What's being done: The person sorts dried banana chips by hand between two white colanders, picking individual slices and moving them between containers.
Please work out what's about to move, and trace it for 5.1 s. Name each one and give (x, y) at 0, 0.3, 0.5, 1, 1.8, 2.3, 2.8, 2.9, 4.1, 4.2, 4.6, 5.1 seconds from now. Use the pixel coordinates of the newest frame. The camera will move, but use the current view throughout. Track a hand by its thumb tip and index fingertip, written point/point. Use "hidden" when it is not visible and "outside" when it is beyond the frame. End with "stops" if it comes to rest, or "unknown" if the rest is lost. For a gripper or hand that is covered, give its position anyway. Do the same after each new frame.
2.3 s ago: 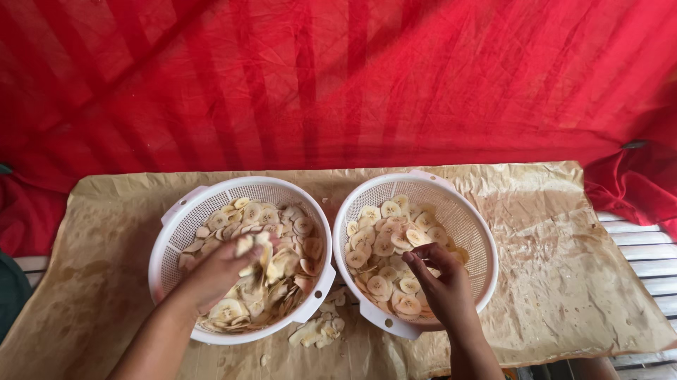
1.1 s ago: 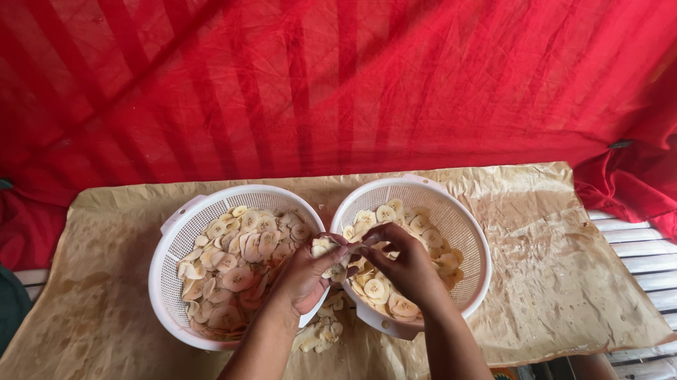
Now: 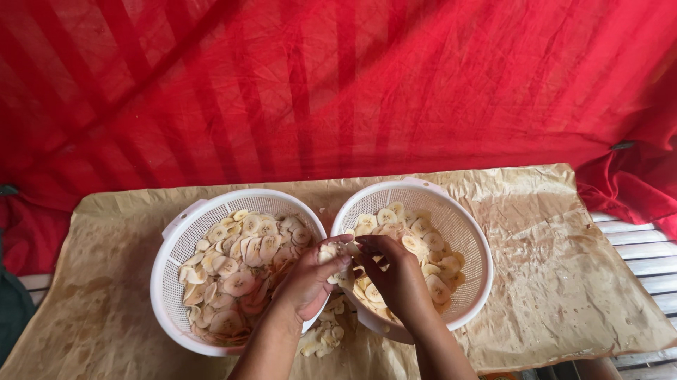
handful of banana slices: (334, 259) (336, 254) (333, 260) (336, 261) (332, 265) (333, 263) (334, 269) (337, 267) (344, 262) stops
left hand: (347, 258)/(351, 239) (348, 255)/(350, 242) (355, 269)/(356, 243) (320, 238)/(348, 236) (321, 248)/(348, 233) (317, 243)/(346, 234) (312, 235)/(349, 238) (314, 232)/(351, 237) (348, 256)/(349, 243) (349, 258)/(349, 244) (340, 258)/(354, 234) (343, 266)/(345, 227)
right hand: (362, 258)/(360, 240) (361, 258)/(361, 243) (366, 254)/(368, 237) (362, 263)/(357, 250) (343, 269)/(345, 259) (398, 256)/(395, 239) (332, 267)/(333, 253) (336, 268)/(336, 249) (398, 236)/(409, 219) (406, 238)/(417, 215) (386, 249)/(383, 241) (363, 269)/(364, 256)

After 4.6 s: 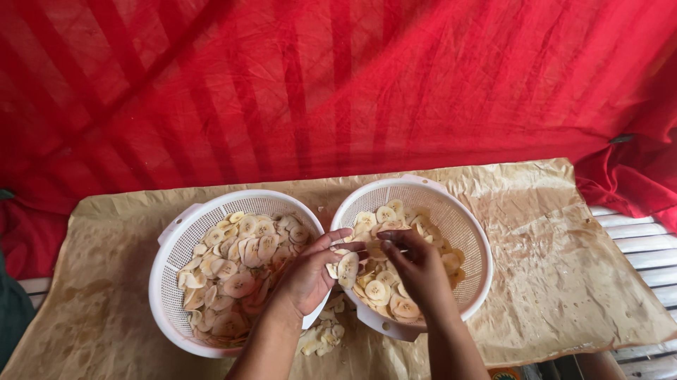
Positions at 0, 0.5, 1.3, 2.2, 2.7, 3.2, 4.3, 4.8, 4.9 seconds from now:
handful of banana slices: hidden hidden hidden hidden hidden hidden (263, 245) (337, 233) (342, 235)
left hand: (338, 256)/(352, 232) (341, 264)/(343, 225) (357, 267)/(350, 231) (333, 240)/(351, 220) (263, 270)/(257, 237) (276, 307)/(273, 248) (247, 236)/(269, 221) (331, 248)/(341, 210) (334, 247)/(343, 211)
right hand: (384, 246)/(381, 238) (361, 266)/(362, 253) (383, 254)/(380, 244) (356, 274)/(364, 258) (413, 245)/(414, 242) (394, 254)/(393, 249) (381, 258)/(381, 253) (348, 258)/(350, 239) (358, 255)/(360, 245)

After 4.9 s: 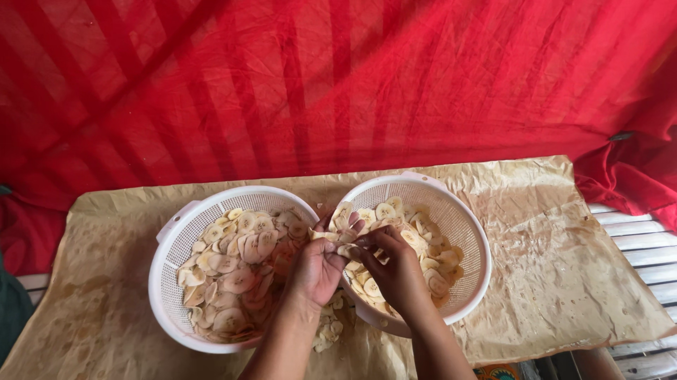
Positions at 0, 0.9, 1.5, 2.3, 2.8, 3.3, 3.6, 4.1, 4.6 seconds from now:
handful of banana slices: (341, 233) (348, 249) (356, 253) (347, 256) (370, 275) (362, 260) (365, 261) (373, 257) (375, 259)
left hand: (333, 246)/(343, 209) (344, 264)/(354, 221) (350, 266)/(360, 227) (346, 262)/(354, 220) (369, 283)/(380, 237) (358, 255)/(353, 217) (360, 255)/(356, 219) (369, 261)/(370, 234) (370, 258)/(370, 247)
right hand: (357, 254)/(359, 244) (420, 230)/(409, 229) (386, 242)/(385, 236) (417, 235)/(409, 217) (379, 264)/(369, 254) (417, 256)/(406, 248) (386, 253)/(381, 249) (417, 238)/(412, 229) (384, 259)/(385, 245)

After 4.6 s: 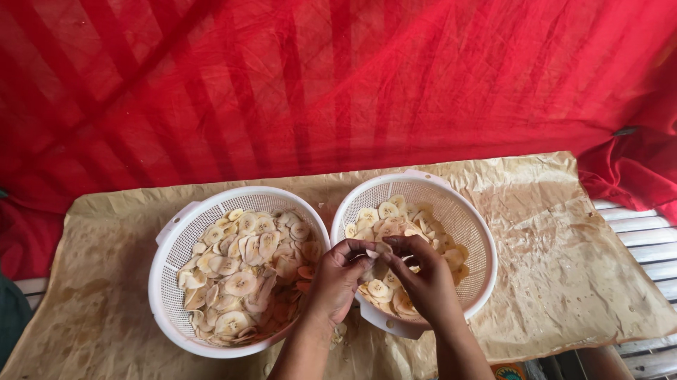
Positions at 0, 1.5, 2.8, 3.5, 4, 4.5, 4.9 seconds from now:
handful of banana slices: hidden hidden (248, 280) (237, 264) (327, 265) (335, 262) (327, 253)
left hand: (372, 258)/(373, 247) (375, 257)/(378, 255) (240, 272)/(247, 262) (228, 257)/(232, 253) (327, 265)/(335, 253) (353, 275)/(348, 248) (326, 256)/(332, 246)
right hand: (386, 259)/(387, 245) (408, 248)/(404, 240) (418, 240)/(417, 241) (411, 240)/(408, 241) (348, 277)/(340, 257) (366, 265)/(361, 256) (418, 243)/(411, 232)

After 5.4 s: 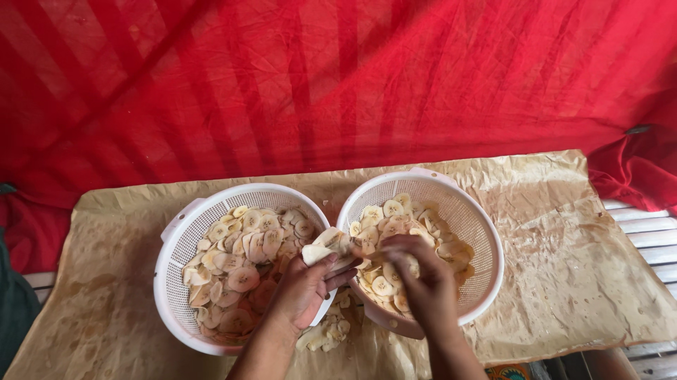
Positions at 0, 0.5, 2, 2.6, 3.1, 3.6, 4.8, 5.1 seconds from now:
handful of banana slices: (329, 249) (340, 254) (342, 256) (344, 258) (344, 258) (356, 273) (355, 268) (357, 264)
left hand: (333, 254)/(342, 242) (321, 248)/(344, 242) (327, 253)/(353, 241) (328, 253)/(354, 240) (328, 252)/(355, 250) (356, 269)/(368, 268) (346, 273)/(352, 263) (353, 267)/(351, 264)
right hand: (387, 256)/(382, 249) (363, 271)/(360, 250) (432, 231)/(424, 231) (375, 266)/(370, 250) (426, 233)/(424, 225) (372, 264)/(365, 248) (374, 266)/(367, 259) (413, 247)/(408, 235)

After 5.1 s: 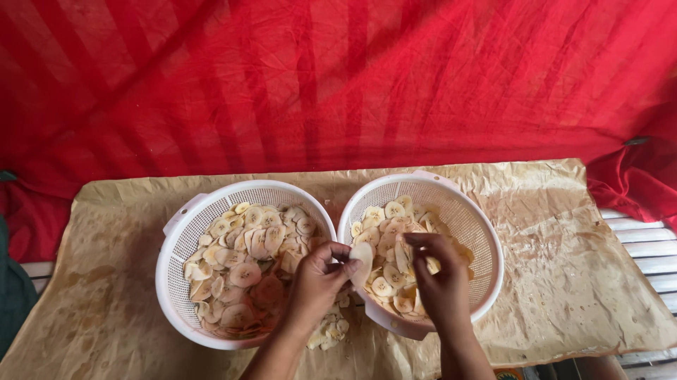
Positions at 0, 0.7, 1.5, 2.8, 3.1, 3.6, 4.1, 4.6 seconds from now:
handful of banana slices: hidden (269, 288) (348, 249) (357, 256) (354, 255) (354, 254) (353, 258) (355, 261)
left hand: (357, 265)/(355, 263) (274, 303)/(269, 271) (341, 248)/(349, 237) (355, 262)/(356, 241) (345, 261)/(351, 239) (349, 263)/(354, 242) (348, 261)/(349, 242) (356, 265)/(359, 247)
right hand: (418, 247)/(414, 234) (429, 242)/(425, 232) (355, 269)/(351, 246) (400, 240)/(394, 233) (389, 246)/(384, 235) (361, 271)/(367, 252) (422, 226)/(419, 212) (381, 250)/(374, 239)

